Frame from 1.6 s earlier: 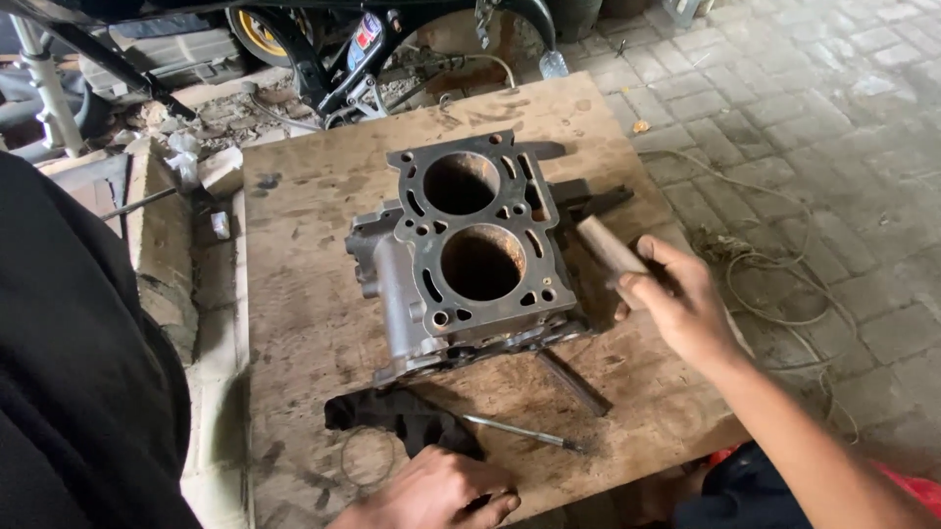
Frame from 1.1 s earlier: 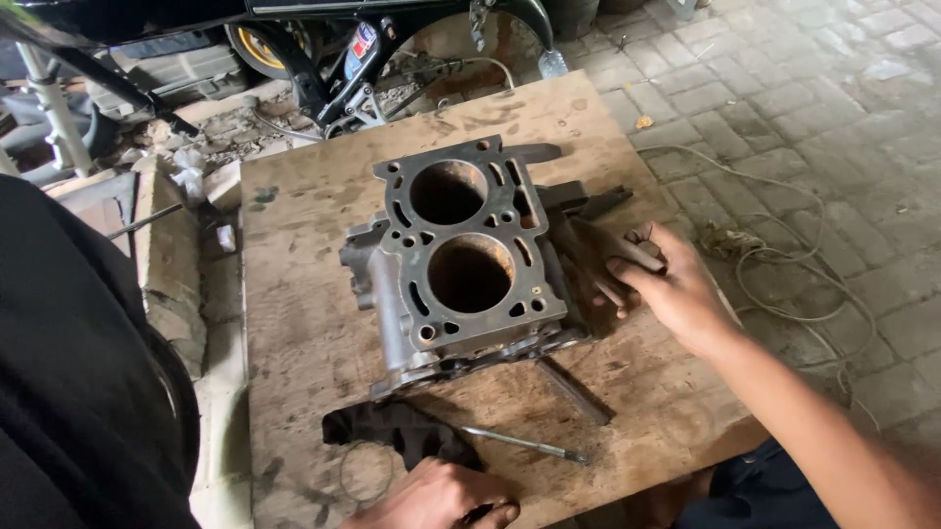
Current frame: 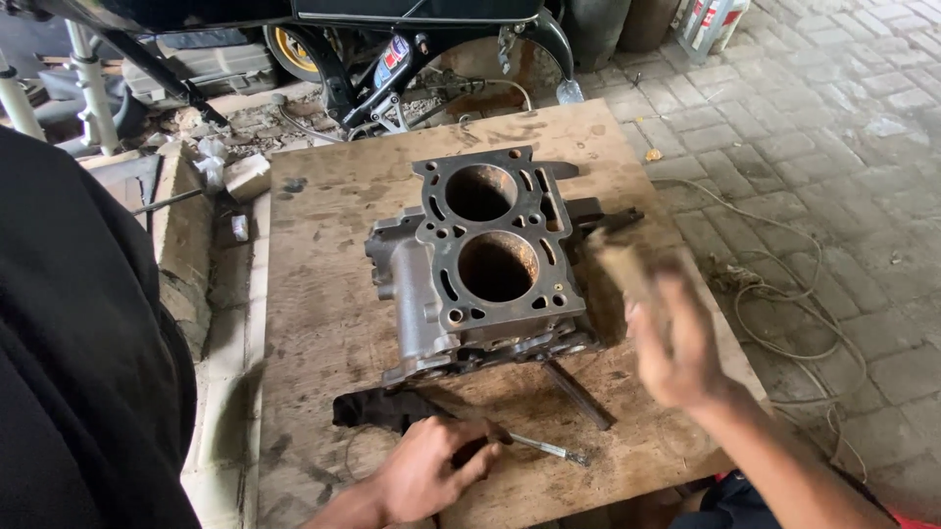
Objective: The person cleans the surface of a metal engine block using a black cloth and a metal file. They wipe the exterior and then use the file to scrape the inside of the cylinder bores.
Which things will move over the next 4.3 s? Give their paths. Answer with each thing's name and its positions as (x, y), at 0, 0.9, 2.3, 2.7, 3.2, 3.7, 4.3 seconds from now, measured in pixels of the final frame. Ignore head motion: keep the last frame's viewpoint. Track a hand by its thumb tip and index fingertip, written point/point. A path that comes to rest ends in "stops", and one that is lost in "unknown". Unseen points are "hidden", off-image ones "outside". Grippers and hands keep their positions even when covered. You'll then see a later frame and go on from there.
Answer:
folded brown sandpaper: (629, 279) (626, 314) (604, 315) (610, 317) (627, 330) (730, 320) (663, 271)
left hand: (497, 445)/(491, 461) (498, 481)/(475, 498) (476, 401)/(474, 410) (488, 428)/(469, 430) (478, 434)/(465, 449) (482, 443)/(469, 453) (480, 442)/(469, 446)
right hand: (627, 303)/(613, 273) (638, 343)/(610, 332) (600, 323)/(586, 301) (600, 321)/(581, 302) (636, 342)/(608, 315) (735, 340)/(705, 315) (666, 304)/(648, 270)

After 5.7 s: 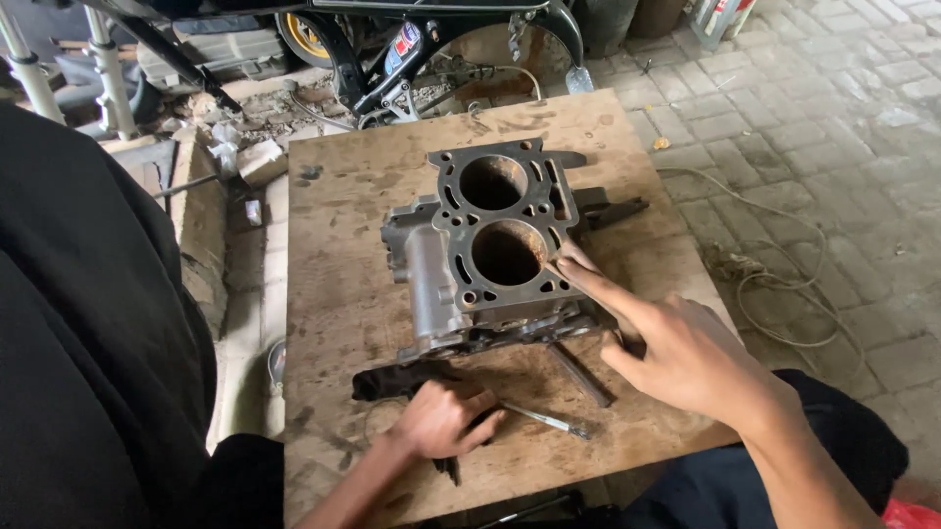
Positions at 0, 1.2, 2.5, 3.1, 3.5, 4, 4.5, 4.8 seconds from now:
folded brown sandpaper: (585, 282) (569, 284) (570, 273) (603, 261) (594, 268) (588, 273) (572, 274) (586, 274)
left hand: (496, 419)/(476, 425) (507, 414)/(496, 394) (507, 410)/(458, 435) (505, 404)/(460, 432) (505, 406)/(457, 433) (507, 409)/(503, 383) stops
right hand: (617, 341)/(566, 260) (587, 329)/(541, 265) (555, 297)/(560, 283) (578, 272)/(580, 268) (584, 288)/(581, 286) (574, 295)/(558, 283) (554, 289)/(564, 295) (573, 292)/(562, 292)

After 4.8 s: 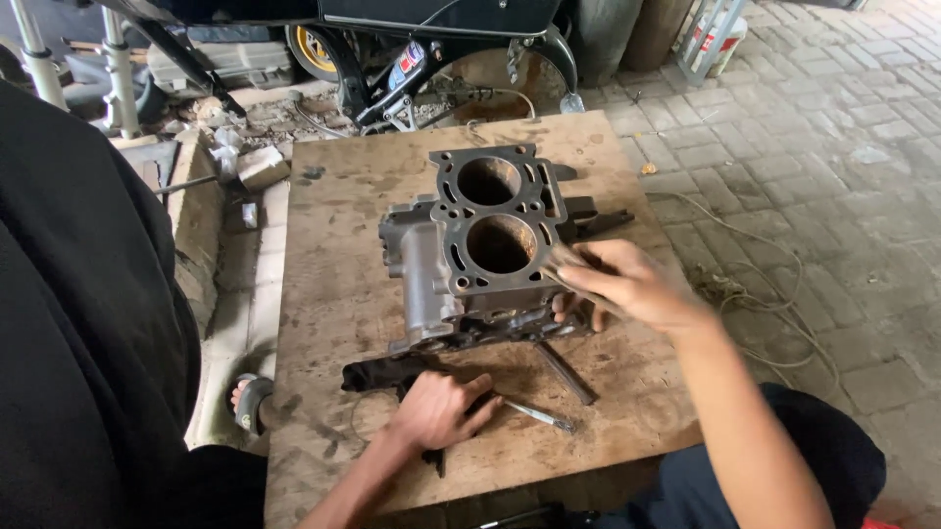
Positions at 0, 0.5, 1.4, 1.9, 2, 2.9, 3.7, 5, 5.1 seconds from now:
folded brown sandpaper: (572, 266) (564, 260) (560, 257) (558, 260) (562, 261) (583, 250) (591, 280) (592, 302) (598, 303)
left hand: (495, 404)/(491, 378) (495, 401)/(450, 428) (505, 400)/(458, 425) (505, 404)/(503, 375) (505, 403)/(501, 375) (502, 404)/(504, 372) (502, 404)/(496, 378) (499, 402)/(496, 380) (500, 400)/(460, 426)
right hand: (560, 281)/(550, 283) (549, 271)/(548, 283) (548, 270)/(545, 274) (542, 266)/(562, 239) (552, 268)/(563, 241) (573, 260)/(563, 259) (589, 282)/(571, 276) (593, 328)/(558, 270) (603, 331)/(564, 272)

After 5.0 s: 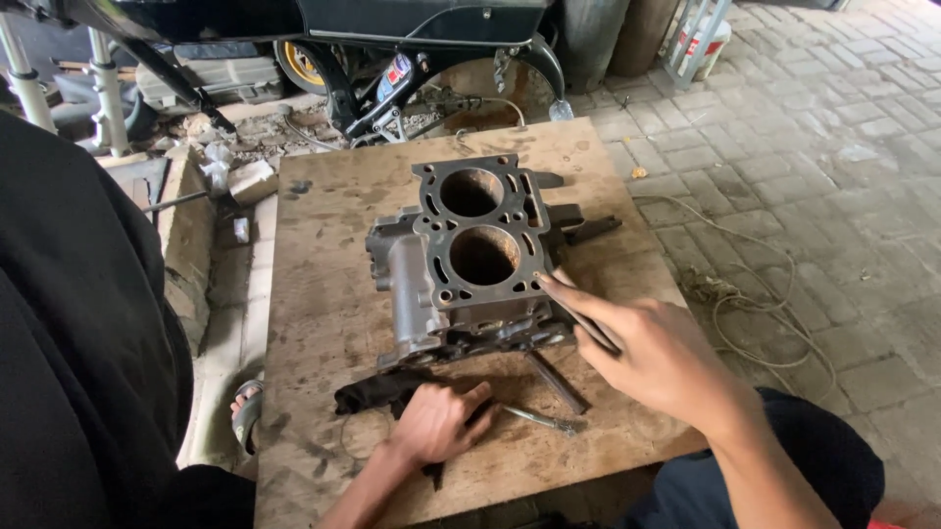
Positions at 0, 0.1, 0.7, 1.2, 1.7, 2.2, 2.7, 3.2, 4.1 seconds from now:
folded brown sandpaper: (579, 309) (585, 310) (549, 284) (591, 248) (569, 300) (539, 274) (536, 254) (541, 251) (556, 266)
left hand: (493, 412)/(489, 389) (494, 410)/(454, 437) (493, 411)/(489, 390) (493, 414)/(452, 437) (492, 414)/(487, 392) (490, 415)/(493, 380) stops
right hand: (581, 336)/(545, 277) (592, 338)/(551, 279) (549, 328)/(526, 248) (597, 270)/(569, 234) (573, 333)/(552, 295) (526, 344)/(522, 248) (521, 345)/(519, 232) (531, 332)/(526, 235) (532, 334)/(543, 254)

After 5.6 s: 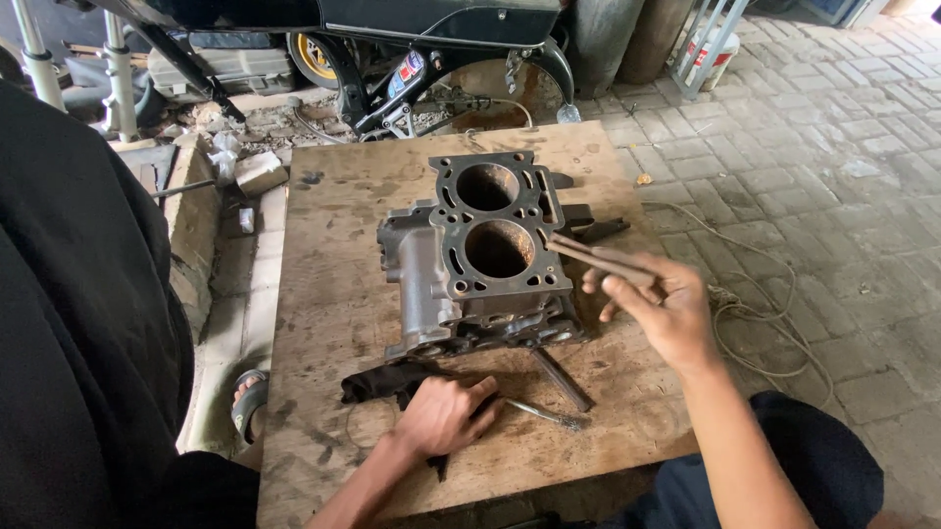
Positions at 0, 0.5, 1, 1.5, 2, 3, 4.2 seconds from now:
folded brown sandpaper: (600, 260) (583, 274) (560, 268) (564, 280) (566, 278) (553, 273) (555, 274)
left hand: (496, 409)/(496, 382) (499, 406)/(484, 401) (499, 406)/(495, 383) (497, 408)/(486, 397) (500, 409)/(498, 377) (502, 406)/(460, 430) (500, 410)/(490, 393)
right hand: (604, 287)/(594, 259) (591, 280)/(581, 233) (568, 274)/(572, 277) (570, 284)/(579, 291) (566, 287)/(560, 299) (554, 279)/(553, 240) (555, 274)/(554, 247)

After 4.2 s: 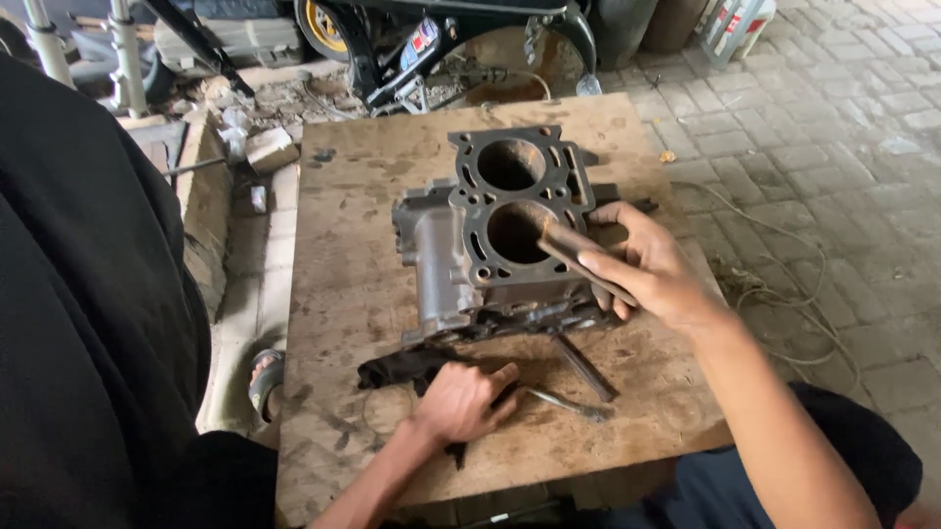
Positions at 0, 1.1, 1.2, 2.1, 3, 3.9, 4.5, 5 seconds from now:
folded brown sandpaper: (581, 259) (582, 302) (580, 305) (607, 280) (569, 223) (581, 322) (599, 260) (586, 258)
left hand: (517, 397)/(506, 379) (517, 399)/(520, 358) (517, 398)/(520, 359) (511, 399)/(468, 418) (514, 396)/(472, 419) (516, 400)/(511, 377) (515, 400)/(513, 371) (518, 399)/(488, 409)
right hand: (582, 260)/(580, 230) (580, 297)/(610, 215) (582, 298)/(614, 219) (610, 333)/(598, 276) (560, 323)/(563, 199) (566, 352)/(580, 364) (598, 296)/(604, 288) (583, 288)/(583, 268)

